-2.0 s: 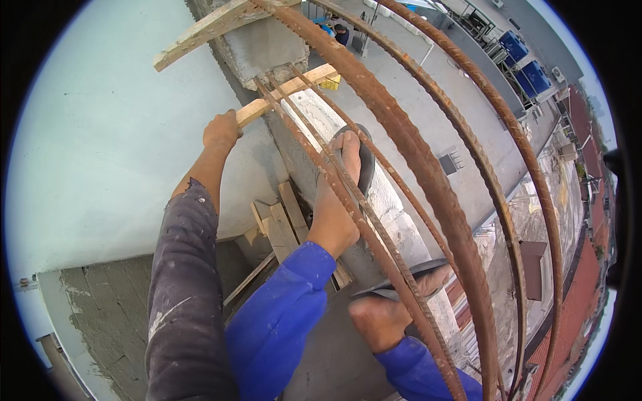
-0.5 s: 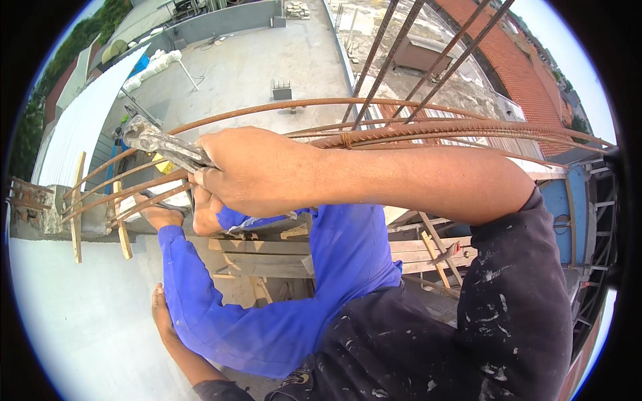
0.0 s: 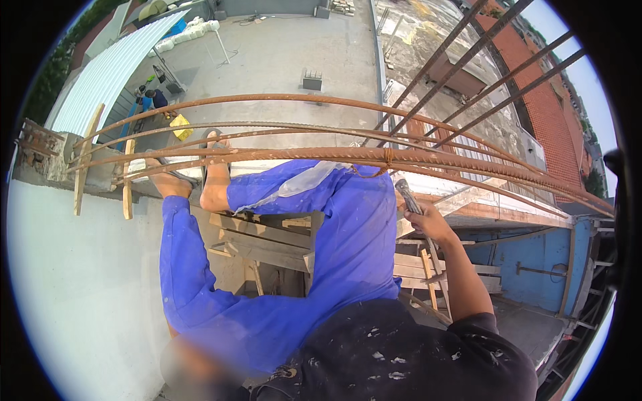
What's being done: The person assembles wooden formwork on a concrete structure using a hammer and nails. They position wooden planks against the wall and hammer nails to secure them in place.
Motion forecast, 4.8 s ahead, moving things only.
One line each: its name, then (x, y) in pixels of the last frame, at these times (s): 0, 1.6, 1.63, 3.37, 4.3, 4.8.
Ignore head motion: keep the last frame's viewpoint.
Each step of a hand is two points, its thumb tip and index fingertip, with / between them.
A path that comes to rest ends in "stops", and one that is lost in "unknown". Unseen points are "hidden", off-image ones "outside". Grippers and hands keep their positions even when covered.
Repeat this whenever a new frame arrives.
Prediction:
claw hammer with wooden handle: hidden hidden hidden outside (195, 97) outside
left hand: (170, 277)/(175, 271) outside outside unknown
right hand: (408, 218)/(405, 214) (165, 223)/(161, 184) (171, 192)/(162, 157) (252, 151)/(222, 131) (176, 114)/(174, 102) outside

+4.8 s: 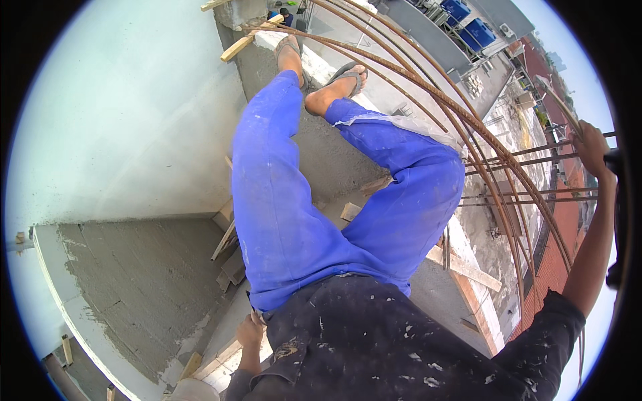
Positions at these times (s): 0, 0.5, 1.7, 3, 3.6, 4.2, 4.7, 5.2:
claw hammer with wooden handle: (567, 113) hidden (555, 151) hidden hidden (321, 16) (279, 23) (286, 19)
left hand: (254, 313)/(254, 321) (241, 346)/(246, 365) (240, 350)/(251, 366) unknown
right hand: (573, 131)/(578, 128) (566, 125)/(570, 117) (569, 169)/(580, 168) (555, 209)/(556, 212) (538, 180)/(545, 187) (327, 19)/(328, 24) (283, 23)/(284, 26) (289, 19)/(290, 22)

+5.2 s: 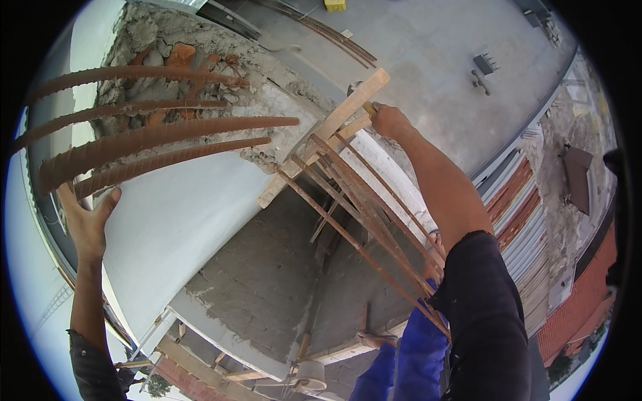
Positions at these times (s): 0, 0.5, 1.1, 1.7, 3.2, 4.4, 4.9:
claw hammer with wooden handle: (369, 108) (371, 105) (360, 122) (383, 105) (380, 140) (366, 155) (362, 122)
left hand: (116, 190)/(76, 160) (113, 189)/(72, 165) (111, 190)/(73, 166) (107, 192)/(66, 162) (127, 188)/(85, 194) (311, 168)/(298, 150) (314, 170)/(303, 148)
right hand: (374, 118)/(375, 110) (371, 122)/(371, 117) (372, 131)/(371, 138) (381, 117)/(383, 113) (377, 163)/(393, 158) (371, 177)/(376, 168) (374, 135)/(377, 133)

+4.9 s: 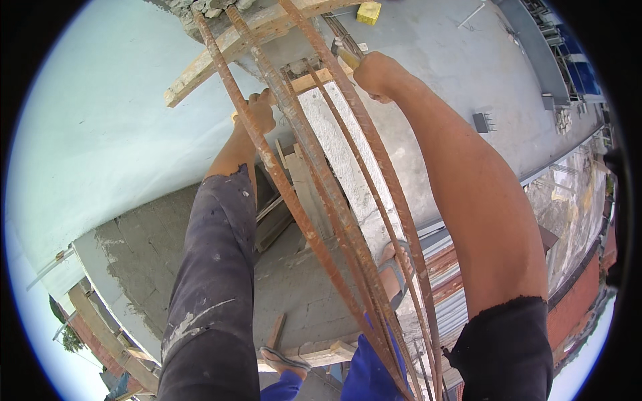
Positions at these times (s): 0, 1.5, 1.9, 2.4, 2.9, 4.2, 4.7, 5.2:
claw hammer with wooden handle: (351, 60) hidden (347, 75) (395, 101) (359, 109) (527, 99) (486, 97) (433, 95)
left hand: (267, 119)/(266, 90) (267, 125)/(265, 93) (273, 120)/(266, 96) (241, 12)/(238, 34) (230, 41)/(236, 63) (233, 40)/(234, 66) stops
right hand: (361, 79)/(364, 82) (348, 84)/(351, 79) (345, 100)/(350, 91) (395, 105)/(393, 114) (354, 116)/(355, 130) (512, 96)/(503, 101) (481, 98)/(473, 106) (428, 102)/(424, 114)

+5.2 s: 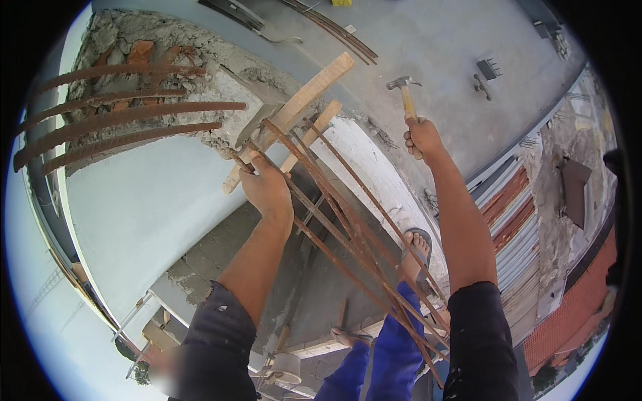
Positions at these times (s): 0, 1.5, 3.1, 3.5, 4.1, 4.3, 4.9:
short wooden batten: (311, 135) (311, 135) (512, 151) (422, 339) (366, 364) (333, 364) (316, 384)
claw hammer with wooden handle: (409, 110) (355, 100) (545, 159) (480, 359) (379, 384) (388, 371) (428, 281)
left hand: (253, 151)/(258, 158) (254, 154)/(264, 162) (259, 153)/(260, 160) (262, 137)/(263, 148) (347, 369)/(372, 361) (321, 370)/(346, 361) (310, 388)/(326, 383)
right hand: (406, 119)/(406, 128) (339, 124)/(345, 125) (505, 168)/(513, 170) (429, 380)/(445, 374) outside/(382, 396) (381, 390)/(390, 385) (415, 295)/(432, 285)

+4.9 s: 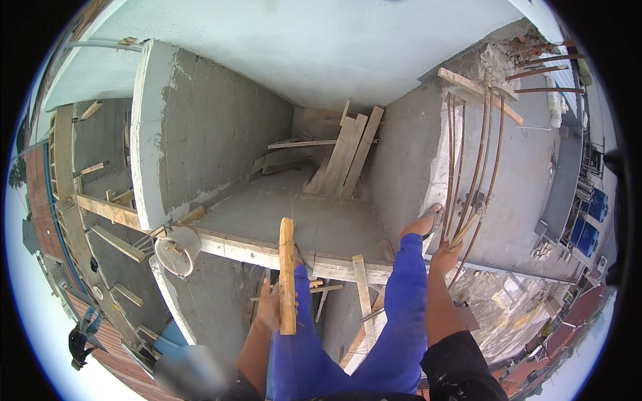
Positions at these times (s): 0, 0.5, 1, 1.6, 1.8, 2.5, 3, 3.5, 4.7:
short wooden batten: (287, 276) (220, 263) (230, 271) (232, 286) (229, 282) (219, 247) (215, 241) (217, 247) (165, 238)
claw hammer with wooden handle: (462, 233) (475, 221) (472, 222) (463, 223) (465, 223) (487, 225) hidden hidden (475, 219)
left hand: (267, 279)/(291, 283) (240, 284)/(228, 261) (238, 291)/(225, 278) (240, 296)/(229, 294) (236, 293)/(227, 292) (227, 245)/(224, 251) (237, 244)/(229, 247) (240, 253)/(230, 255) (229, 230)/(218, 229)
right hand: (446, 238)/(459, 239) (454, 236)/(459, 234) (456, 235)/(458, 234) (450, 236)/(456, 233) (451, 237)/(457, 236) (470, 237)/(473, 239) (480, 222)/(486, 221) (475, 215)/(478, 214) (459, 234)/(464, 234)

